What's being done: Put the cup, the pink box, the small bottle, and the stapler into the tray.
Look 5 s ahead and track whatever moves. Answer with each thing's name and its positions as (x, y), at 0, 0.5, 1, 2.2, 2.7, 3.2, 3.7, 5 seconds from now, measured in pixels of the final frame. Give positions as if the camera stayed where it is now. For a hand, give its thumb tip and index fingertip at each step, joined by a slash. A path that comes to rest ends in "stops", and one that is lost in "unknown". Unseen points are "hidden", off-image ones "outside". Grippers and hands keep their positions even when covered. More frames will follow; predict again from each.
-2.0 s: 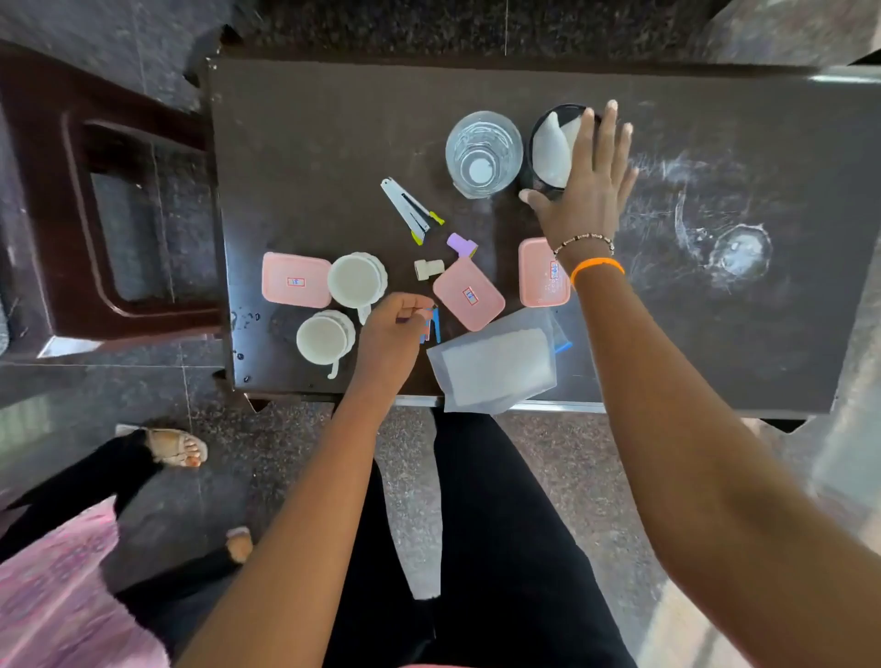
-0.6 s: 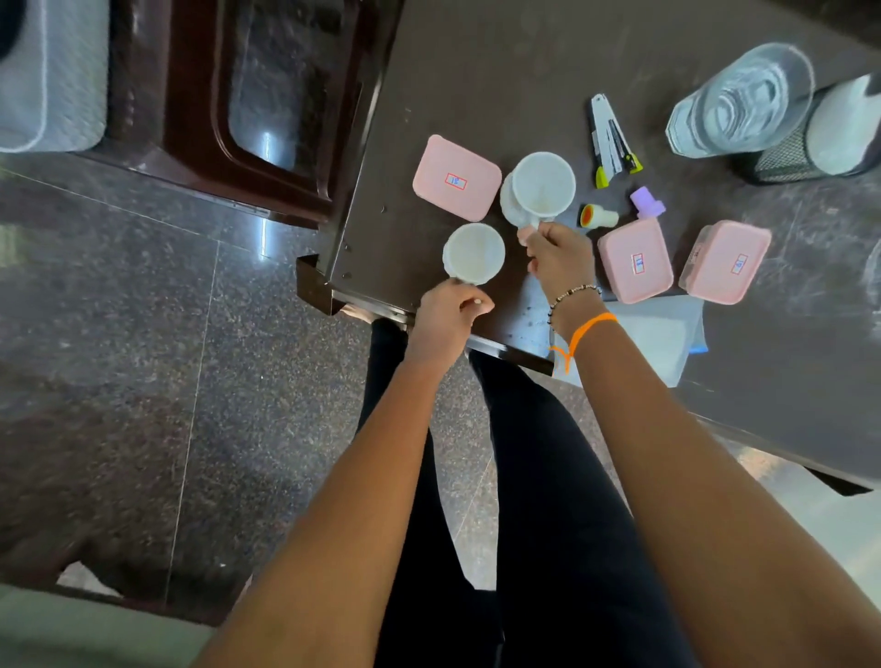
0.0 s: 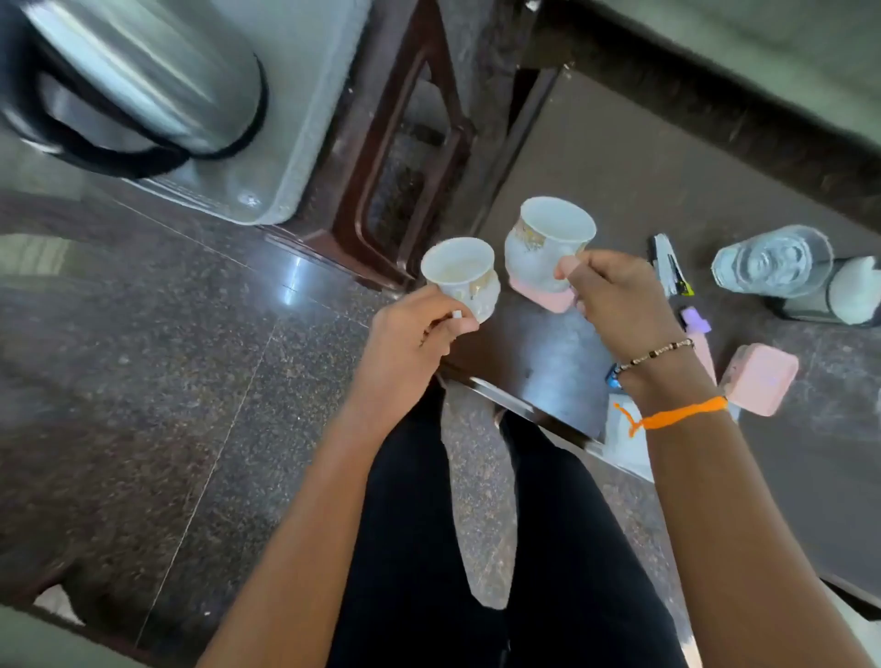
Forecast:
white cup with gold pattern: (461, 277) (216, 130) (250, 151) hidden hidden (252, 147) stops
white cup with gold pattern: (549, 242) (264, 55) (281, 68) hidden hidden (286, 75) stops
pink lidded box: (542, 295) (542, 295) (542, 295) (542, 295) (550, 275) (490, 253) outside (325, 20)
pink lidded box: (702, 354) (702, 354) (702, 354) (682, 351) (682, 351) (581, 274) (392, 103) outside
left hand: (465, 322)/(469, 325) (210, 167)/(232, 168) (248, 198)/(255, 200) (562, 315)/(550, 325) (562, 317)/(559, 313) (471, 280)/(474, 296) (245, 31)/(249, 58) (275, 11)/outside
right hand: (559, 258)/(547, 286) (273, 89)/(253, 104) (282, 107)/(299, 113) (672, 368)/(696, 361) (672, 375)/(712, 353) (560, 306)/(594, 278) (372, 146)/(404, 102) (338, 23)/outside

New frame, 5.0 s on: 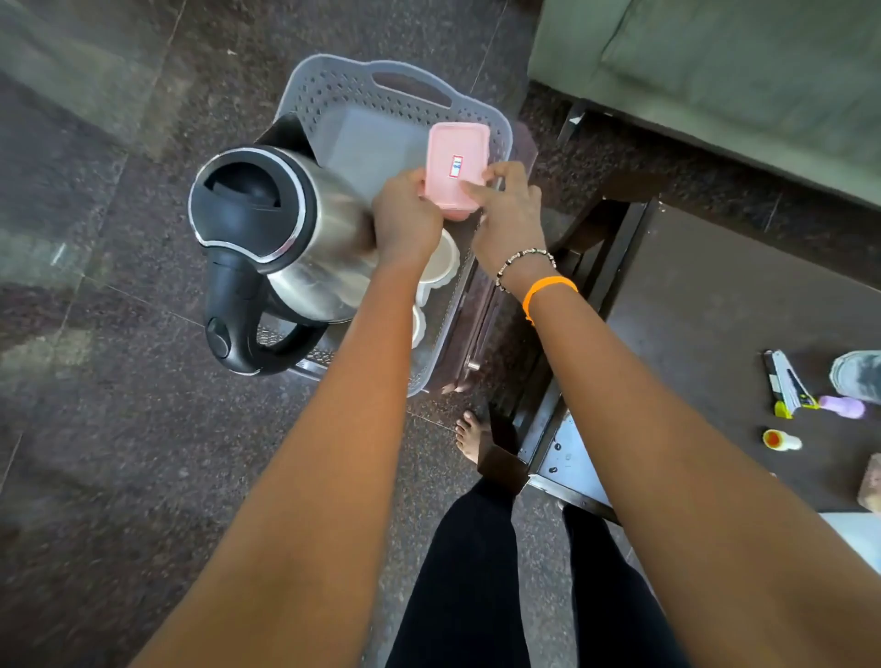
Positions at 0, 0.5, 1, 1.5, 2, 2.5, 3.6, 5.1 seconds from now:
pink lidded box: (871, 483) (871, 483) (871, 483) (874, 476) (867, 464) (701, 390) (376, 154) (398, 175)
small white bottle with orange base: (780, 441) (780, 441) (780, 441) (780, 441) (804, 455) (666, 442) (402, 285) (394, 241)
left hand: (435, 213)/(447, 181) (564, 336)/(581, 310) (756, 488)/(777, 483) (768, 474)/(781, 465) (788, 465)/(809, 467) (660, 431)/(681, 431) (418, 291)/(420, 266) (410, 251)/(412, 232)
right hand: (492, 218)/(464, 183) (604, 340)/(584, 326) (843, 503)/(822, 484) (876, 510)/outside (879, 488)/outside (727, 424)/(743, 393) (354, 152)/(400, 128) (454, 129)/(406, 130)

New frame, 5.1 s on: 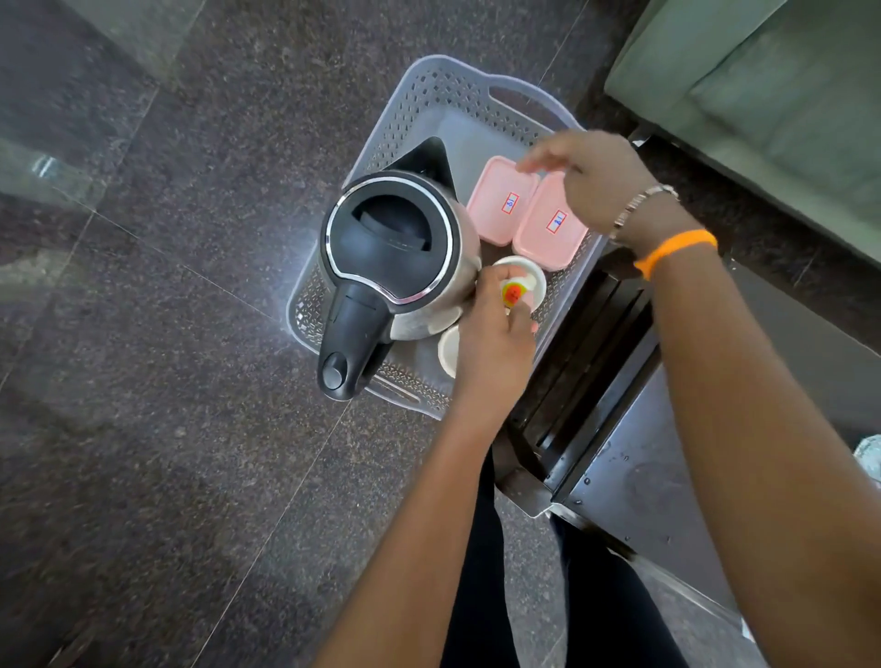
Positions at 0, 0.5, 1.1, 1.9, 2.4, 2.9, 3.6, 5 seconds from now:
small white bottle with orange base: (516, 291) (563, 163) (535, 165) stops
small purple bottle: (861, 485) (861, 485) (861, 485) (861, 485) (861, 485) (783, 448) (637, 378) (582, 180)
small blue stapler: (774, 548) (774, 548) (774, 548) (769, 547) (770, 526) (734, 516) (574, 376) (470, 155)
left hand: (519, 295)/(522, 274) (540, 239)/(520, 214) (629, 325)/(648, 314) (778, 537)/(784, 541) (800, 559)/(784, 530) (756, 532)/(754, 531) (587, 384)/(594, 375) (509, 180)/(531, 150)
right hand: (582, 173)/(525, 160) (568, 175)/(566, 154) (685, 288)/(669, 268) (777, 555)/(796, 533) (809, 538)/(798, 524) (851, 532)/(837, 504) (651, 379)/(640, 365) (630, 184)/(599, 157)

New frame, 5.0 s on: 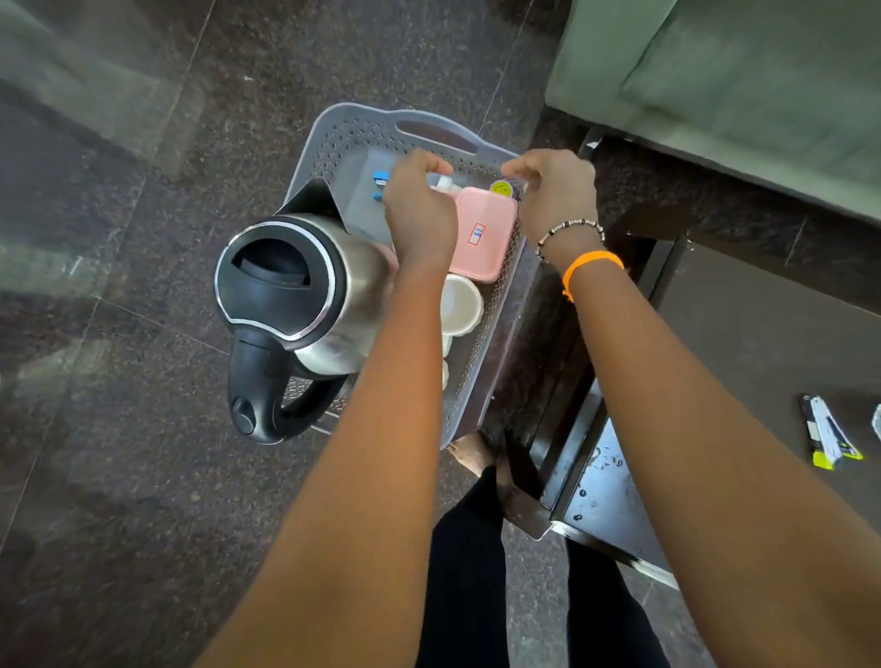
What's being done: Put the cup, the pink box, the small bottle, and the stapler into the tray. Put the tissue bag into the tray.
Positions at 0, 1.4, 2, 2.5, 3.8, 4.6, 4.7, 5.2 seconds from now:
grey stapler with yellow tips: (827, 431) (818, 427) (707, 447) (459, 211) (377, 221) stops
clear zip bag of tissues: outside outside outside outside outside outside outside (839, 554)
left hand: (419, 204)/(438, 172) (738, 509)/(769, 510) (625, 461)/(647, 448) (469, 360)/(471, 334) (501, 366)/(521, 349) (855, 600)/(849, 590) (855, 613)/(853, 607) (816, 562)/(779, 532)
right hand: (539, 187)/(508, 166) (812, 466)/(800, 438) (719, 438)/(720, 441) (478, 245)/(453, 210) (541, 311)/(530, 306) outside/(871, 580) outside/(862, 577) (865, 550)/(868, 551)

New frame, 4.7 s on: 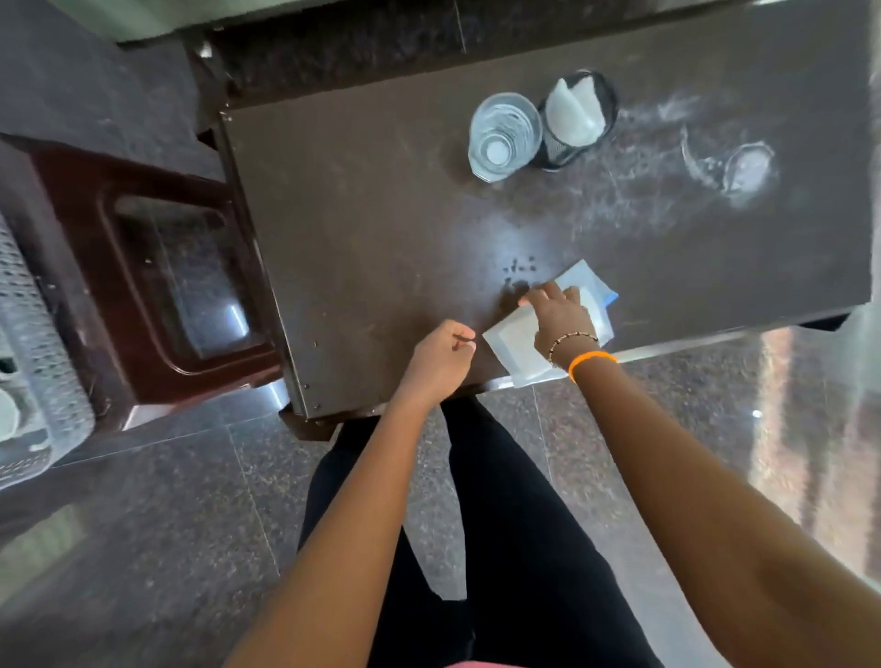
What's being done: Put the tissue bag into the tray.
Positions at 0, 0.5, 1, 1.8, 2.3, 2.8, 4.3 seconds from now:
clear zip bag of tissues: (545, 326) (479, 299) (328, 316) (141, 394) (197, 348) (142, 397) outside
left hand: (469, 343)/(477, 338) (430, 324)/(418, 316) (295, 286)/(348, 278) (193, 394)/(230, 328) (220, 376)/(215, 341) (176, 353)/(211, 334) outside
right hand: (550, 328)/(526, 301) (499, 282)/(502, 281) (345, 291)/(343, 276) (171, 331)/(160, 360) (262, 322)/(284, 231) (243, 395)/(208, 347) outside

